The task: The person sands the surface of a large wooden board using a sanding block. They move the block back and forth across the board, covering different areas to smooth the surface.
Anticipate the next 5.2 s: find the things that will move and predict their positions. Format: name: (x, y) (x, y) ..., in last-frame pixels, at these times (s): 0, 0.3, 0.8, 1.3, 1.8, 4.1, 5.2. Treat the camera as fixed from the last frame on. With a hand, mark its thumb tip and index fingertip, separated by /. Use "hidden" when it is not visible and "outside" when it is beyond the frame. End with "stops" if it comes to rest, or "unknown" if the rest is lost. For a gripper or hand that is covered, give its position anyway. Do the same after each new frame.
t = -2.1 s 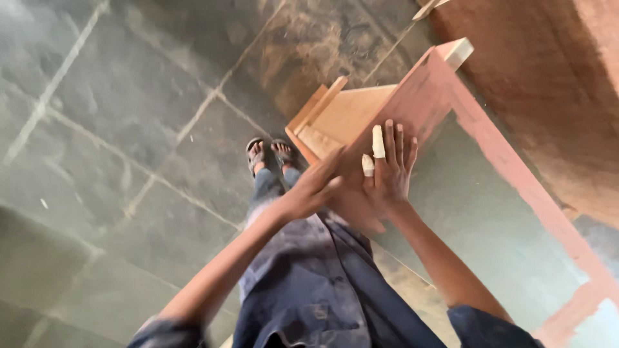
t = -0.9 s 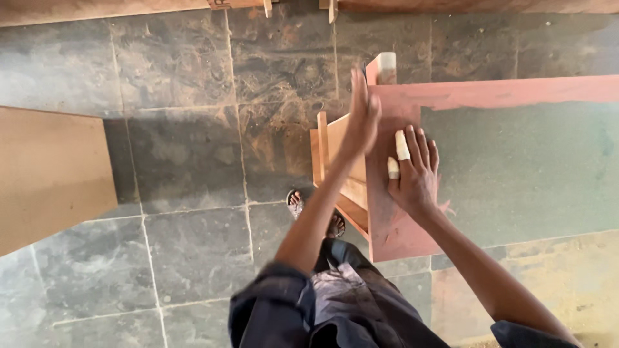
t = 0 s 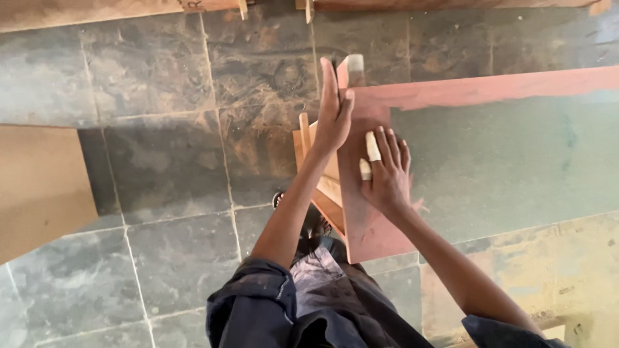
small gray sanding block: (336, 75) (340, 121) (346, 179) hidden hidden hidden (328, 246)
left hand: (351, 95)/(324, 63) (353, 136)/(334, 105) (355, 193)/(338, 162) (354, 223)/(337, 192) (355, 234)/(339, 205) (362, 175)/(349, 147) (330, 261)/(328, 236)
right hand: (366, 162)/(372, 134) (363, 162)/(372, 133) (360, 162)/(369, 135) (362, 160)/(369, 139) (361, 159)/(367, 139) (397, 138)/(401, 118) (335, 261)/(333, 229)

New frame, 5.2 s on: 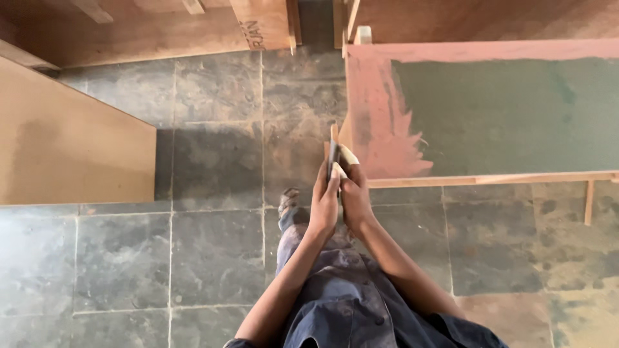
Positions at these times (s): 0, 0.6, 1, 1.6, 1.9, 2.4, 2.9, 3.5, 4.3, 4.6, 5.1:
small gray sanding block: (333, 159) (261, 94) (267, 32) outside outside outside outside outside outside outside outside
left hand: (334, 171)/(334, 157) (258, 98)/(265, 103) (262, 37)/(265, 40) outside outside outside outside outside outside outside outside
right hand: (338, 170)/(338, 145) (264, 88)/(265, 69) (274, 28)/(277, 12) outside outside outside outside outside outside outside outside

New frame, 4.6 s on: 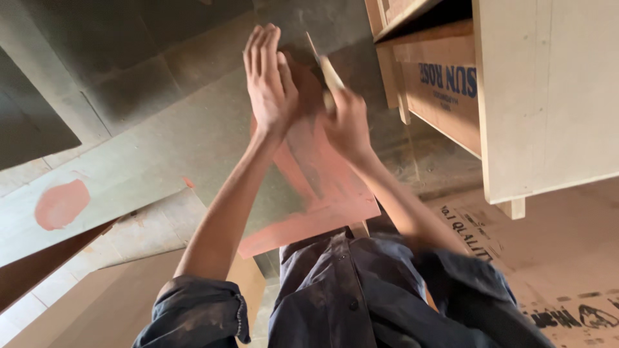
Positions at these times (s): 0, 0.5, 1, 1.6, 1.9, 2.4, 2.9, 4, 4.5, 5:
small gray sanding block: (322, 66) (310, 37) (301, 24) (321, 60) (336, 95) (330, 81) (336, 89) (396, 201) hidden hidden
left hand: (279, 48)/(276, 19) (284, 53)/(279, 24) (289, 56)/(282, 25) (284, 59)/(283, 30) (285, 65)/(288, 35) (308, 76)/(321, 54) (313, 80)/(334, 62) (351, 166)/(361, 165) (276, 74)/(265, 40) (319, 109)/(327, 79)
right hand: (323, 88)/(319, 56) (311, 65)/(315, 71) (312, 72)/(311, 62) (321, 85)/(319, 56) (332, 110)/(331, 82) (335, 105)/(336, 101) (347, 129)/(346, 113) (402, 232)/(400, 216) (332, 134)/(331, 95) (362, 214)/(376, 182)

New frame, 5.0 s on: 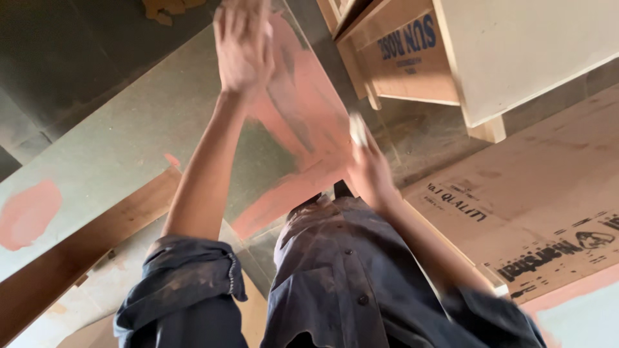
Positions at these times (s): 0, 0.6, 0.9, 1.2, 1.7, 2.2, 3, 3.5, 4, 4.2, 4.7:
small gray sanding block: hidden (342, 88) (362, 101) (300, 10) (301, 18) outside (413, 196) (427, 210) (377, 179) (330, 200) (233, 215)
left hand: (288, 33)/outside (315, 72)/(323, 55) (280, 20)/outside (279, 21)/outside (280, 22)/outside (281, 14)/outside (374, 141)/(369, 124) (381, 163)/(381, 163) (357, 196)/(357, 183) (329, 204)/(332, 191) (236, 219)/(241, 217)
right hand: (351, 152)/(357, 113) (345, 101)/(334, 90) (382, 119)/(375, 119) (312, 16)/(306, 6) (297, 9)/outside (291, 0)/outside (418, 195)/(411, 186) (441, 216)/(436, 195) (389, 182)/(379, 163) (342, 197)/(330, 180) (255, 212)/(247, 190)

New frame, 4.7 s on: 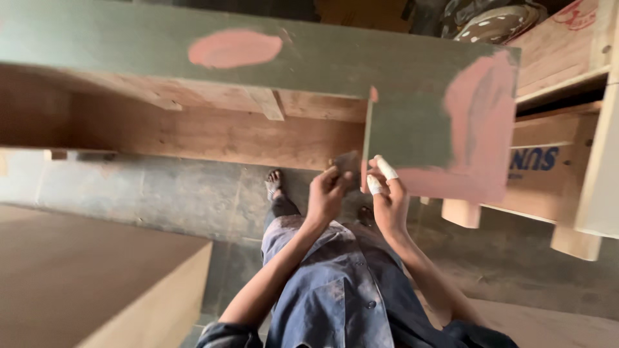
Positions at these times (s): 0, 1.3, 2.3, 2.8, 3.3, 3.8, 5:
small gray sanding block: (347, 169) (251, 120) (418, 73) (480, 78) (518, 73) (509, 76) (306, 61)
left hand: (349, 174)/(349, 177) (250, 117)/(251, 122) (407, 82)/(414, 79) (479, 79)/(475, 82) (497, 78)/(504, 77) (490, 79)/(497, 77) (309, 66)/(310, 60)
right hand: (373, 178)/(382, 156) (385, 196)/(372, 168) (435, 130)/(461, 120) (430, 134)/(457, 125) (432, 134)/(457, 126) (434, 134)/(457, 128) (448, 125)/(474, 119)

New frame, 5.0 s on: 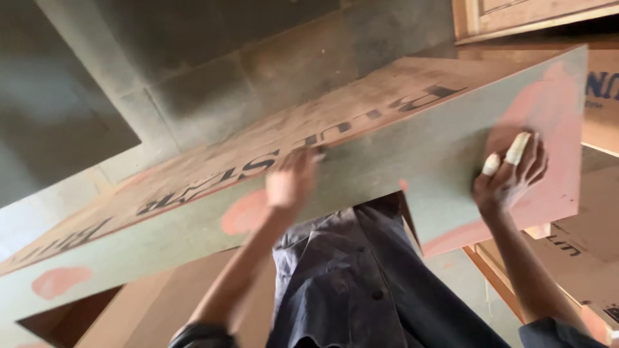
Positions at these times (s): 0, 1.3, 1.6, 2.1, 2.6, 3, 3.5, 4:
small gray sanding block: (312, 153) (264, 177) (181, 207) (187, 205) (228, 189) (180, 204) (175, 208) (325, 157)
left hand: (318, 157)/(315, 148) (272, 192)/(262, 178) (213, 205)/(200, 204) (214, 205)/(198, 201) (244, 202)/(219, 188) (205, 207)/(185, 203) (191, 211)/(180, 203) (320, 166)/(323, 159)
right hand: (494, 149)/(526, 127) (390, 120)/(413, 92) (379, 112)/(400, 85) (374, 117)/(402, 86) (380, 117)/(406, 89) (370, 117)/(391, 86) (376, 114)/(397, 85) (333, 160)/(324, 141)

